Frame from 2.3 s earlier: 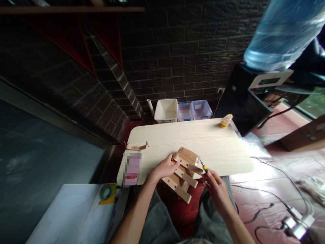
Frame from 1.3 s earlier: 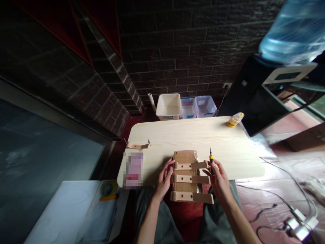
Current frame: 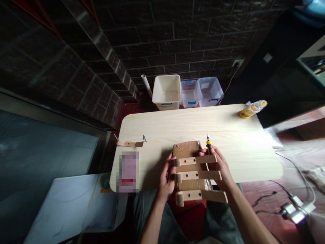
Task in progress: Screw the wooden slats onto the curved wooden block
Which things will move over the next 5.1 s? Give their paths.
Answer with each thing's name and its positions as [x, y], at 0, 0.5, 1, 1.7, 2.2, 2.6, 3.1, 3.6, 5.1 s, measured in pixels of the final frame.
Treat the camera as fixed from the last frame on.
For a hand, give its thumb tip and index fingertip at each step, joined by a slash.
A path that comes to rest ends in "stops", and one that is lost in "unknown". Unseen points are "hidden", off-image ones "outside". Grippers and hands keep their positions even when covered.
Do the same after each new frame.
curved wooden block with three slats: [190, 174] [191, 172] [192, 174] [192, 173] [192, 173] [192, 173] [192, 173] [192, 174] [192, 164]
yellow and black screwdriver: [209, 144] [224, 157] [235, 181] [239, 184] [232, 171] [228, 170] [234, 185] [237, 206] [240, 168]
small dark screw: [144, 138] [144, 138] [144, 138] [144, 138] [148, 136] [152, 134] [159, 132] [177, 147] [169, 165]
left hand: [174, 167]/[175, 158] [171, 174]/[171, 161] [176, 180]/[174, 162] [145, 134]/[144, 133] unknown
right hand: [214, 150]/[209, 147] [228, 162]/[223, 158] [241, 190]/[233, 180] [247, 192]/[238, 184] [238, 177]/[230, 172] [235, 175]/[228, 171] [240, 193]/[232, 186] [227, 216]/[221, 205] [234, 168]/[226, 164]

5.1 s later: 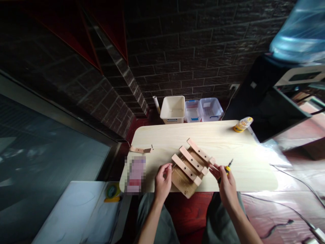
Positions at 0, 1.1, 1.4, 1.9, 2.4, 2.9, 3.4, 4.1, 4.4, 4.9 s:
yellow and black screwdriver: [227, 169] [239, 192] [239, 189] [238, 191] [235, 198] [235, 171] [236, 186] [227, 174] [211, 161] [207, 160]
small dark screw: [171, 165] hidden hidden hidden [207, 168] [207, 168] [199, 163] [200, 159] [200, 160] hidden
left hand: [173, 170]/[173, 167] [203, 173]/[203, 176] [203, 173]/[204, 174] [203, 176]/[207, 170] [189, 147]/[187, 141] [176, 175]/[175, 171] [198, 169]/[200, 163] [198, 163]/[201, 159] [198, 164]/[201, 160] [196, 165]/[200, 158]
right hand: [222, 167]/[218, 166] [233, 192]/[225, 190] [233, 188]/[226, 186] [232, 191]/[224, 189] [228, 198]/[221, 189] [229, 171]/[223, 167] [228, 185]/[223, 185] [219, 174]/[215, 173] [206, 162]/[205, 162] [202, 161]/[201, 163]

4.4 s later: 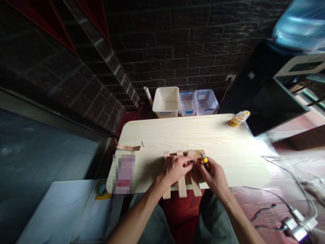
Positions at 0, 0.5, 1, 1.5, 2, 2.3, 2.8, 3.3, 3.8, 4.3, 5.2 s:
yellow and black screwdriver: [205, 161] [201, 159] [199, 161] [200, 161] [200, 161] [200, 160] [201, 161] [200, 161] [199, 160] [199, 159] [197, 158]
left hand: [191, 164]/[195, 159] [189, 165]/[194, 157] [188, 170]/[191, 163] [189, 164]/[192, 161] [187, 165]/[193, 160] [190, 165]/[194, 161] [191, 163]/[194, 161] [190, 163]/[193, 159] [190, 163]/[192, 161] [190, 163]/[190, 166] [189, 164]/[189, 169]

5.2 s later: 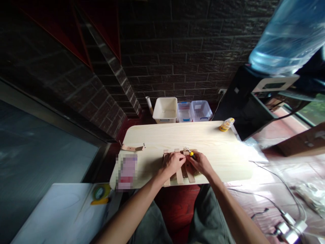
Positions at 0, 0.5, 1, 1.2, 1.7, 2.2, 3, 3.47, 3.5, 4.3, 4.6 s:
yellow and black screwdriver: [191, 154] [203, 157] [191, 153] [192, 152] [192, 152] [192, 151] [194, 155] [189, 154] stops
right hand: [189, 158]/[189, 159] [198, 161]/[200, 164] [188, 160]/[188, 160] [188, 160]/[188, 159] [188, 158]/[188, 160] [189, 158]/[189, 160] [192, 156]/[194, 154] [188, 158]/[189, 155] [188, 158]/[189, 155] [187, 156]/[189, 152] [186, 156]/[190, 152]

